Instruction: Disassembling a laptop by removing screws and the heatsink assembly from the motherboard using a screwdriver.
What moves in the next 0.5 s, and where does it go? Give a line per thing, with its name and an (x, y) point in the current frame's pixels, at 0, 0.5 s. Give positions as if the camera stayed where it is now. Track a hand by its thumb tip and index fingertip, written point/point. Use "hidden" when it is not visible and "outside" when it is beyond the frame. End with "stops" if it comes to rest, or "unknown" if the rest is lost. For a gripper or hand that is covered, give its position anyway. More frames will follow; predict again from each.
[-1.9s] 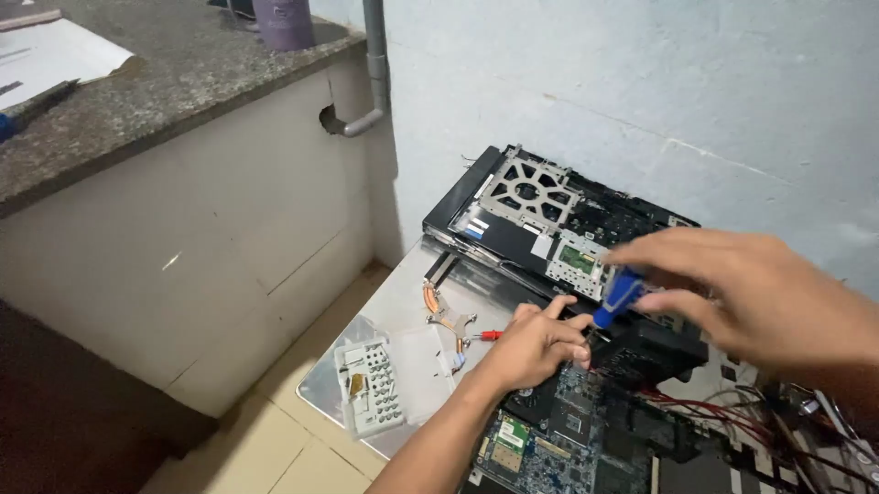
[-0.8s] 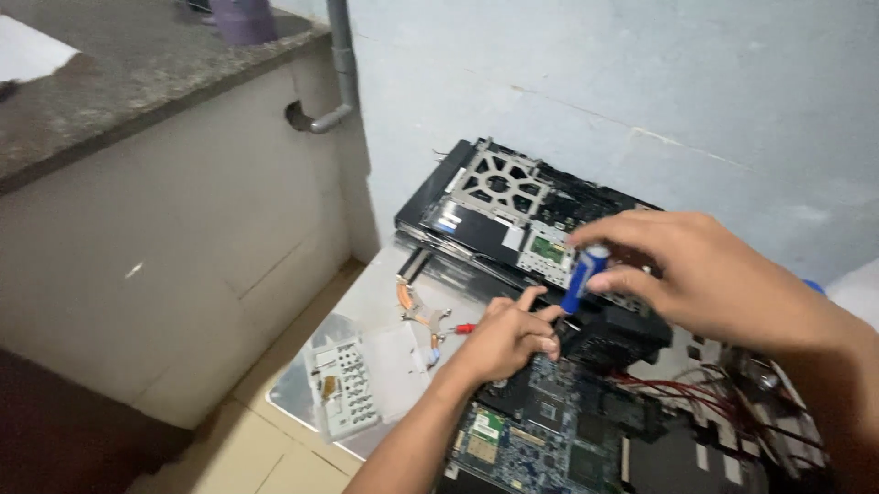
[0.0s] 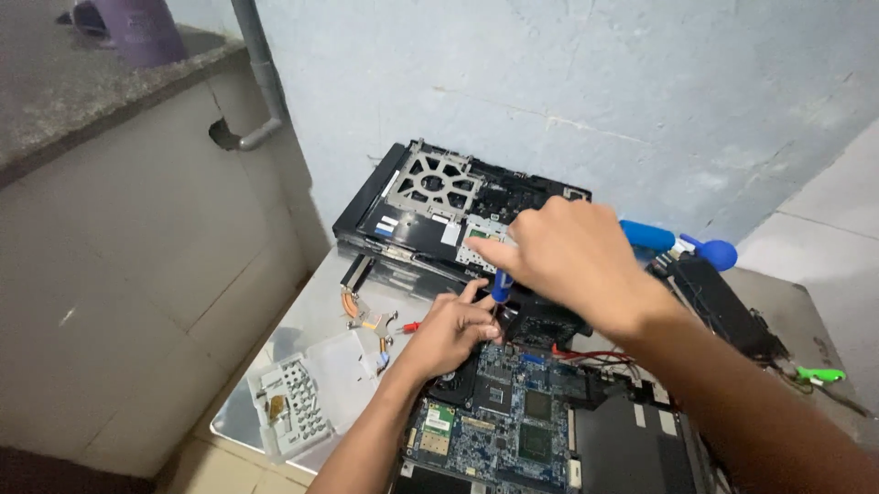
blue and grey screwdriver: (501, 287) (535, 264)
left hand: (498, 333)/(487, 346) (497, 329)/(495, 313)
right hand: (476, 246)/(538, 261) (534, 218)/(587, 261)

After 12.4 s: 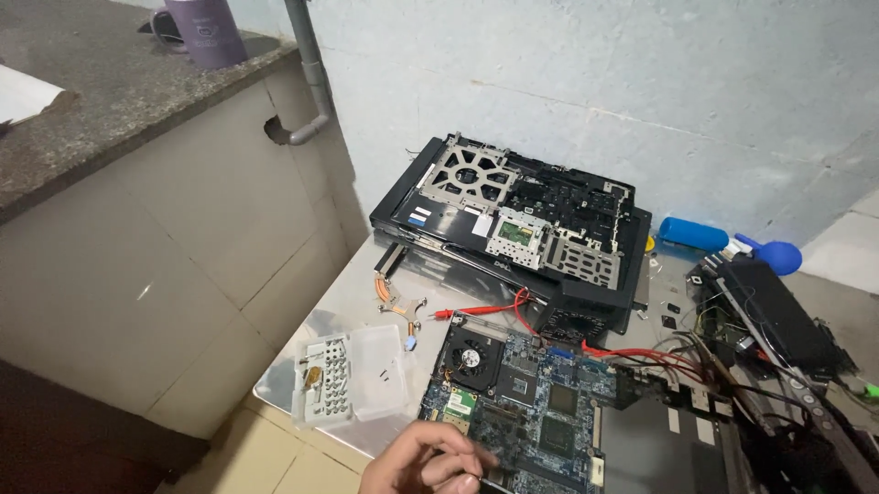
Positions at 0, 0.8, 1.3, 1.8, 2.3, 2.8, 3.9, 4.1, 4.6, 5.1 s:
blue and grey screwdriver: hidden hidden (617, 301) (575, 287) (566, 287) (557, 284) (531, 276) (530, 279) (547, 278) (639, 276)
left hand: (475, 478)/(464, 450) (468, 477)/(461, 422) (541, 426)/(511, 360) (544, 432)/(511, 366) (544, 431)/(512, 366) (544, 431)/(511, 365) (545, 431)/(510, 365) (544, 433)/(510, 365) (543, 429)/(509, 362) (501, 369)/(480, 326)

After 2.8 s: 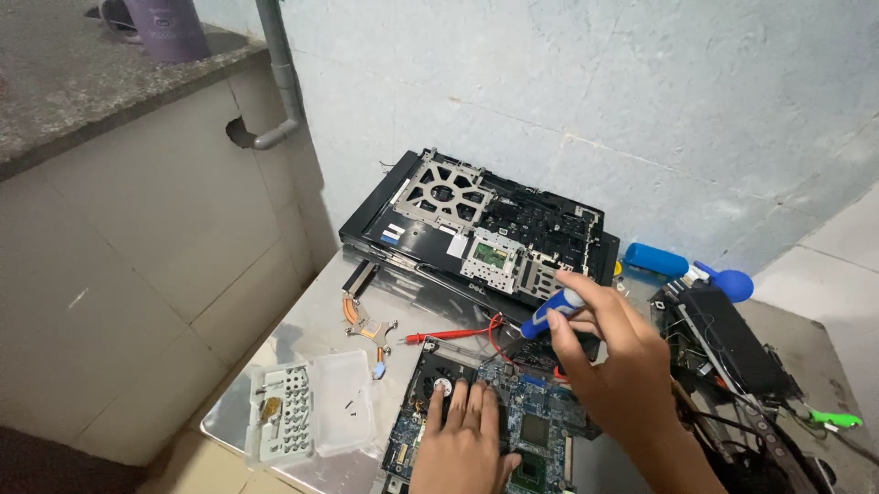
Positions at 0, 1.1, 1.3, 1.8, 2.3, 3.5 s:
blue and grey screwdriver: (538, 321) (514, 313) (511, 314) (528, 313) (621, 317) hidden
left hand: (517, 463)/(485, 393) (518, 462)/(484, 393) (517, 464)/(484, 394) (516, 460)/(483, 391) (478, 405)/(457, 358) (334, 403)/(340, 388)
right hand: (561, 321)/(565, 275) (510, 304)/(512, 270) (490, 278)/(543, 293) (532, 276)/(566, 285) (661, 279)/(668, 317) unknown

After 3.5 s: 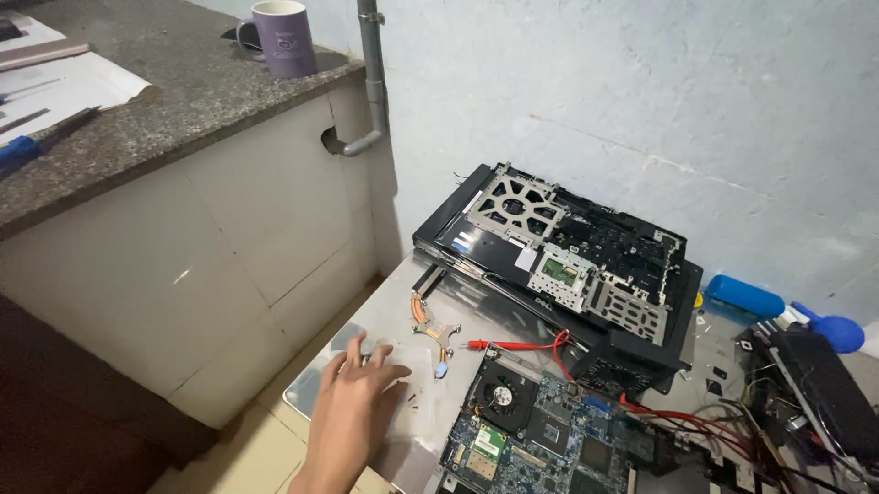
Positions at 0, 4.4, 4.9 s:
left hand: (398, 395)/(404, 382) outside/(552, 448) (552, 487)/(532, 422)

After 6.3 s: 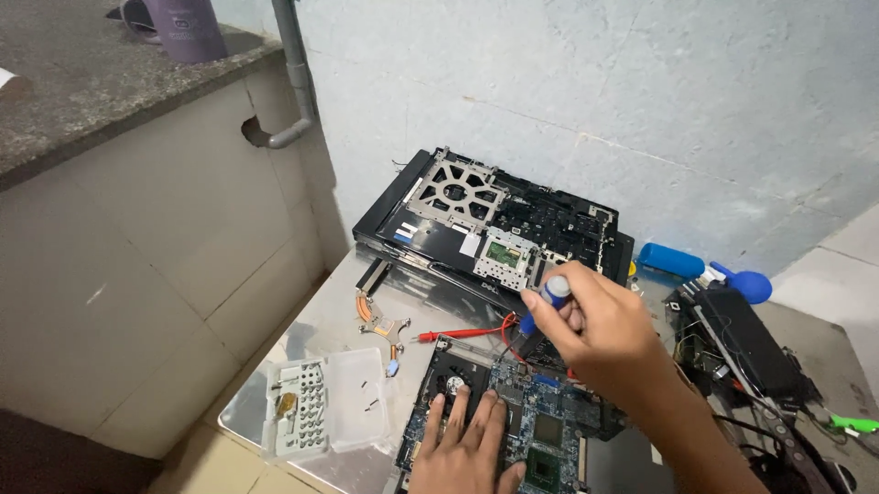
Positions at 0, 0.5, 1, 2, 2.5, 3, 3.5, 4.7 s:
blue and grey screwdriver: (533, 318) (613, 336) (637, 380) (656, 397) (654, 402) (649, 403) (642, 406) (550, 320)
left hand: (520, 467)/(498, 407) (494, 410)/(481, 404) (501, 413)/(503, 415) (503, 415)/(509, 413) (505, 419)/(512, 423) (501, 421)/(510, 425) (499, 424)/(509, 428) (512, 456)/(494, 399)
right hand: (532, 305)/(542, 300) (646, 307)/(642, 313) (673, 359)/(679, 353) (716, 377)/(725, 364) (710, 378)/(720, 367) (691, 382)/(710, 371) (673, 384)/(693, 370) (557, 298)/(568, 302)

